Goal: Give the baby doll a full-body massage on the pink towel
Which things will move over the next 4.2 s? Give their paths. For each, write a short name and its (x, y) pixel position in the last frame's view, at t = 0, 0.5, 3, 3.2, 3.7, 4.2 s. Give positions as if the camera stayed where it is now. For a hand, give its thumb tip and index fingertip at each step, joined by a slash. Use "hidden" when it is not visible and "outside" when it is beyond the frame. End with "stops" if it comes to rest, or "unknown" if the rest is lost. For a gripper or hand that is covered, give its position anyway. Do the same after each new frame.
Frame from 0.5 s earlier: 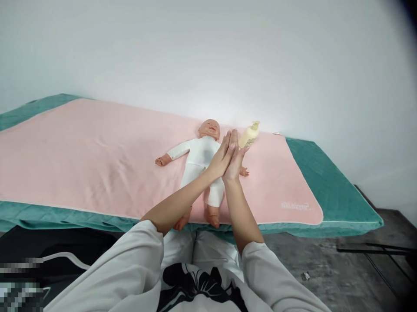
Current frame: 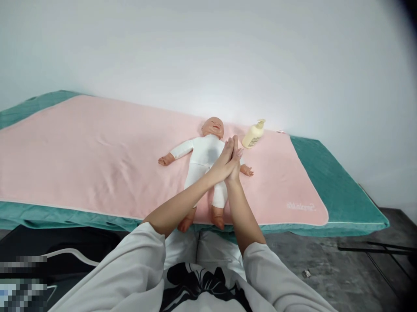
left hand: (239, 151)/(238, 137) (219, 142)/(222, 135) (206, 145)/(208, 138) (200, 142)/(202, 137) (204, 140)/(207, 139) (214, 154)/(213, 165)
right hand: (213, 154)/(217, 136) (224, 138)/(222, 130) (214, 155)/(209, 154) (214, 157)/(204, 157) (211, 152)/(207, 144) (220, 148)/(221, 139)

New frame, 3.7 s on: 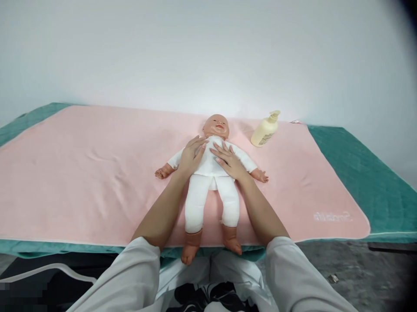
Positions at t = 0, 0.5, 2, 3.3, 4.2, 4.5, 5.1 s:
left hand: (206, 145)/(210, 142) (219, 164)/(220, 175) (200, 148)/(201, 140) (220, 170)/(224, 172) (209, 153)/(212, 143) (201, 149)/(205, 141) (201, 149)/(204, 142)
right hand: (216, 158)/(210, 148) (226, 152)/(227, 140) (218, 169)/(209, 168) (228, 154)/(224, 148) (227, 154)/(221, 147) (219, 170)/(209, 169) (214, 166)/(205, 161)

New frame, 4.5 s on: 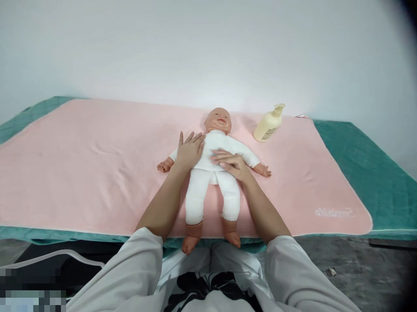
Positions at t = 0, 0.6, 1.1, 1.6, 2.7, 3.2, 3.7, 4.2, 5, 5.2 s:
left hand: (203, 143)/(207, 135) (202, 143)/(206, 136) (203, 143)/(206, 136) (203, 144)/(206, 136) (196, 137)/(199, 131) (165, 154)/(162, 146) (171, 171)/(158, 164) (169, 162)/(161, 154) (216, 166)/(219, 159) (214, 168)/(220, 163)
right hand: (220, 164)/(210, 163) (215, 160)/(206, 155) (219, 151)/(214, 142) (220, 150)/(216, 141) (245, 146)/(234, 144) (272, 164)/(265, 159) (263, 169)/(267, 167) (265, 165)/(278, 157) (230, 171)/(222, 170) (227, 173)/(220, 173)

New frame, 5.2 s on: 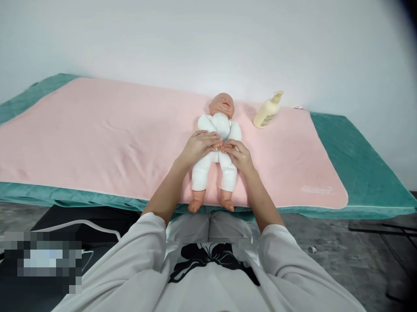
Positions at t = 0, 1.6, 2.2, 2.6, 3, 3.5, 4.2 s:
right hand: (227, 150)/(221, 151) (266, 144)/(268, 145) (247, 145)/(250, 135) (229, 150)/(223, 147) (225, 151)/(219, 150) (245, 145)/(246, 137) (264, 147)/(265, 149)

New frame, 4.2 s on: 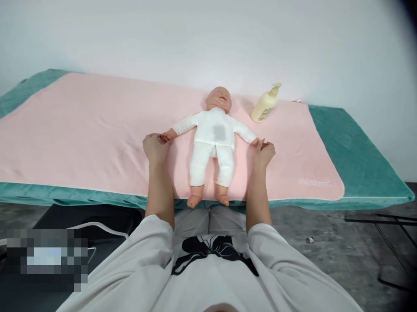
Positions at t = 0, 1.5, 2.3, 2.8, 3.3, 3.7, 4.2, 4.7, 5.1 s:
left hand: (171, 142)/(166, 138) (211, 141)/(218, 137) (167, 127)/(161, 119) unknown
right hand: (262, 141)/(263, 143) (224, 147)/(219, 143) (263, 138)/(269, 134) (263, 144)/(264, 143) (268, 141)/(269, 138) (251, 138)/(255, 129) (226, 146)/(220, 144) (226, 146)/(220, 144) (250, 141)/(255, 132)

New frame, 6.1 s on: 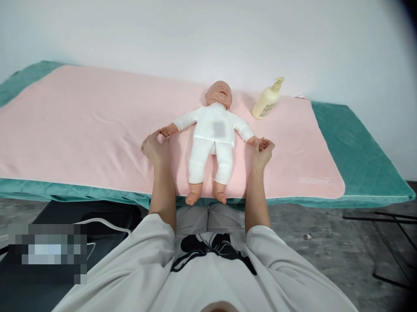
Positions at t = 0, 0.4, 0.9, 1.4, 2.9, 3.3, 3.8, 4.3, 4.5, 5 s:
right hand: (257, 141)/(264, 140) (249, 138)/(257, 129) (228, 142)/(223, 136) (227, 143)/(221, 137) (259, 138)/(267, 134) (244, 139)/(249, 128) (229, 142)/(223, 139) (240, 139)/(238, 130) (251, 137)/(257, 127) (259, 141)/(263, 134)

